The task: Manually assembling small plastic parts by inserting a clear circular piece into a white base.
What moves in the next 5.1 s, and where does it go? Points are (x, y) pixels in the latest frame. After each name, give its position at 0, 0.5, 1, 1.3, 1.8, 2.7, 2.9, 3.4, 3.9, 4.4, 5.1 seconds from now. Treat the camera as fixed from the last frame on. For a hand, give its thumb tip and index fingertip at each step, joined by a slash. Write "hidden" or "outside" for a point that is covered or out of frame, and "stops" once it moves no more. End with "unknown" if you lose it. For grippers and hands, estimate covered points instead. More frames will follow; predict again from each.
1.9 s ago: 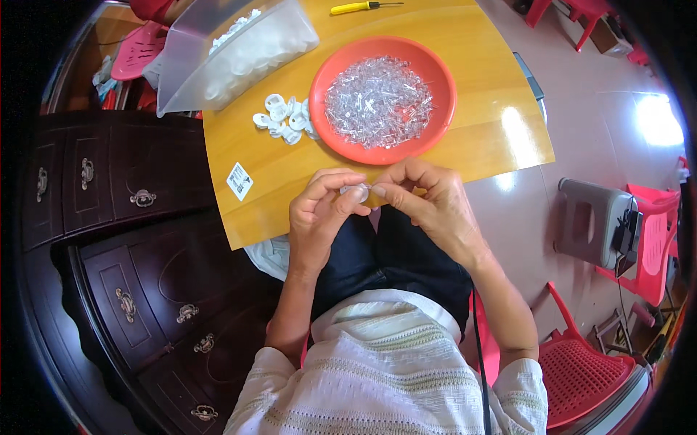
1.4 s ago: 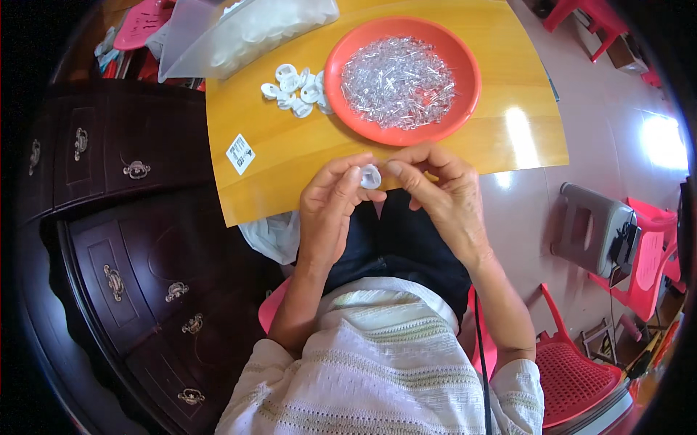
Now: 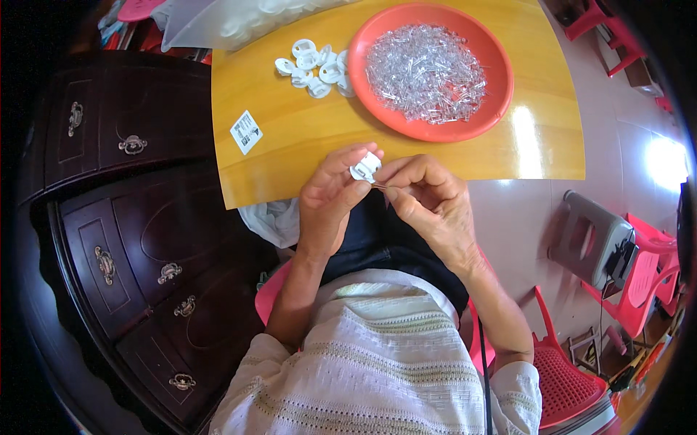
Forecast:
white round plastic base: (365, 167) (365, 165) (368, 166) (370, 167) (370, 168) (372, 174) (372, 174) (373, 175) (372, 175) (373, 176) (378, 178)
left hand: (366, 186)/(361, 149) (368, 186)/(360, 140) (354, 172)/(365, 139) (353, 172)/(369, 145) (355, 171)/(371, 146) (354, 165)/(380, 159) (353, 165)/(380, 159) (355, 166)/(382, 162) (364, 176)/(373, 158) (369, 180)/(372, 159) (375, 197)/(373, 157)

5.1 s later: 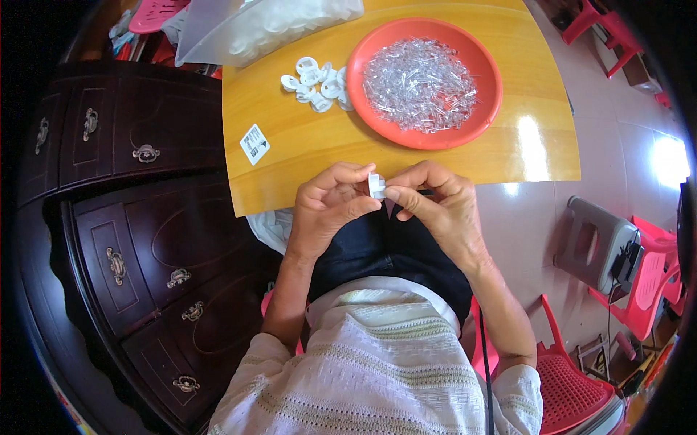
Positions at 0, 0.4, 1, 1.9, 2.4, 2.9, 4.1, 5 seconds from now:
white round plastic base: (376, 186) (388, 180) outside hidden hidden hidden hidden hidden
white round plastic base: (290, 83) (290, 83) (290, 83) (299, 91) (303, 95) (315, 115) (376, 187) (375, 190)
left hand: (373, 204)/(371, 167) (383, 198)/(383, 172) outside (320, 100)/(315, 77) (312, 99)/(303, 87) (323, 129)/(315, 106) (375, 192)/(381, 178) (369, 195)/(374, 190)
right hand: (393, 188)/(394, 188) (399, 187)/(405, 187) (437, 131)/(437, 128) (433, 132)/(436, 115) (437, 118)/(443, 116) (441, 85)/(443, 83) (397, 200)/(402, 143) (392, 202)/(392, 189)

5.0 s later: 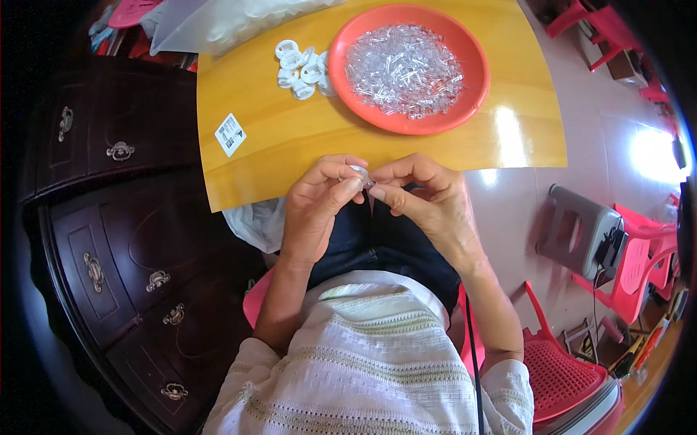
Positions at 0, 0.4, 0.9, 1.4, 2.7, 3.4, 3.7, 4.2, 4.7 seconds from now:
small clear piece with wire leads: (370, 185) (380, 173) (378, 183) (378, 179) (380, 180) (378, 185) stops
left hand: (353, 182)/(357, 177) (361, 189)/(348, 156) (370, 204)/(361, 162) (354, 193)/(339, 157) (348, 187)/(357, 152) (351, 189)/(358, 154) (351, 193)/(354, 157) (346, 183)/(361, 160) (349, 186)/(360, 160)
right hand: (378, 189)/(377, 175) (389, 177)/(389, 175) (382, 191)/(382, 182) (389, 183)/(387, 175) (387, 183)/(387, 181) stops

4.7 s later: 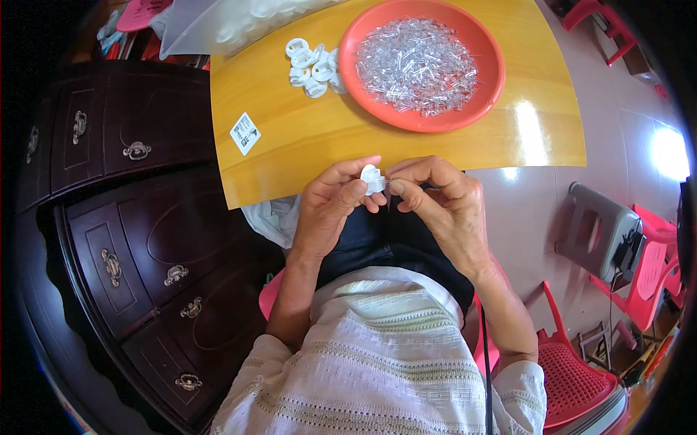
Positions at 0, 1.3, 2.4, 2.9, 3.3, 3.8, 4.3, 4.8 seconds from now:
white round plastic base: (296, 48) (296, 48) (296, 48) (306, 50) (291, 45) (322, 57) (342, 119) (372, 163)
small clear piece with wire leads: hidden hidden hidden hidden hidden (432, 64) (423, 112) (406, 148)
left hand: (362, 185)/(375, 158) (382, 200)/(383, 163) (299, 46)/(294, 34) (310, 54)/(309, 46) (286, 47)/(285, 34) (309, 65)/(316, 50) (328, 118)/(346, 103) (387, 164)/(390, 152)
right hand: (400, 187)/(402, 184) (400, 188)/(403, 192) (426, 81)/(419, 73) (425, 85)/(426, 80) (441, 71)/(445, 73) (444, 78)/(443, 64) (437, 117)/(435, 107) (423, 153)/(423, 139)

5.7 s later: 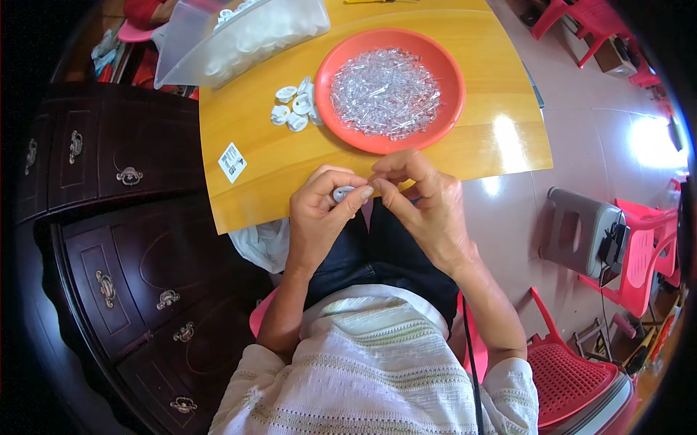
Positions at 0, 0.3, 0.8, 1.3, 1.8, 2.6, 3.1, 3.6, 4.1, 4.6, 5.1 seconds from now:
white round plastic base: (344, 194) (348, 197) (352, 206) (342, 194) (349, 187) (337, 180) (338, 180) (342, 181) (340, 191) stops
small clear piece with wire leads: (370, 182) (367, 186) (358, 178) (363, 185) (367, 179) (348, 199) (357, 187) (360, 184) (359, 191) stops
left hand: (364, 190)/(362, 185) (368, 193)/(366, 192) (352, 186)/(358, 188) (349, 183)/(347, 175) (343, 189)/(351, 171) (329, 189)/(332, 158) (333, 192)/(333, 160) (335, 192)/(333, 168) (344, 208)/(331, 173) stops
right hand: (380, 180)/(385, 168) (376, 188)/(375, 170) (370, 195)/(373, 180) (371, 192)/(371, 183) (374, 182)/(374, 178) (358, 205)/(358, 193) (365, 194)/(367, 188) (369, 190)/(369, 182) (366, 194)/(366, 188) stops

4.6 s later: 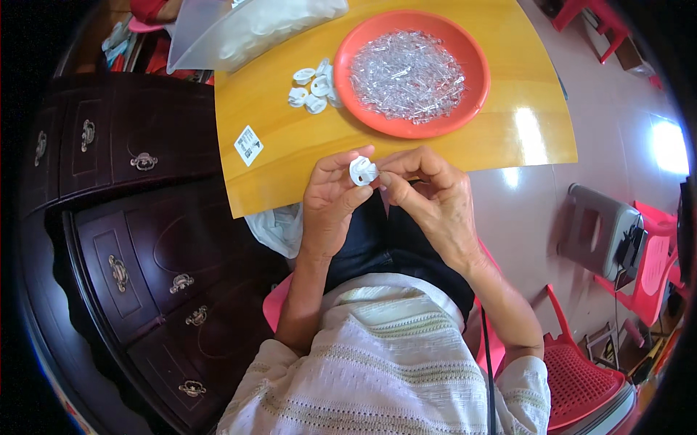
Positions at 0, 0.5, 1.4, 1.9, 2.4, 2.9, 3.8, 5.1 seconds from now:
white round plastic base: (363, 171) (362, 173) (361, 173) (362, 175) (363, 177) (369, 178) (389, 170) hidden
small clear piece with wire leads: (381, 175) (380, 177) (380, 176) (380, 175) (380, 172) (381, 177) (399, 171) hidden
left hand: (367, 191)/(352, 153) (367, 194)/(353, 157) (366, 192)/(353, 154) (364, 195)/(354, 154) (363, 198)/(357, 156) (367, 198)/(361, 155) (387, 190)/(389, 150) (276, 4)/outside
right hand: (388, 180)/(391, 175) (387, 181)/(389, 175) (387, 182)/(388, 178) (389, 178)/(389, 174) (391, 176)/(389, 173) (388, 178)/(387, 174) (405, 168)/(402, 168) (433, 114)/(441, 95)

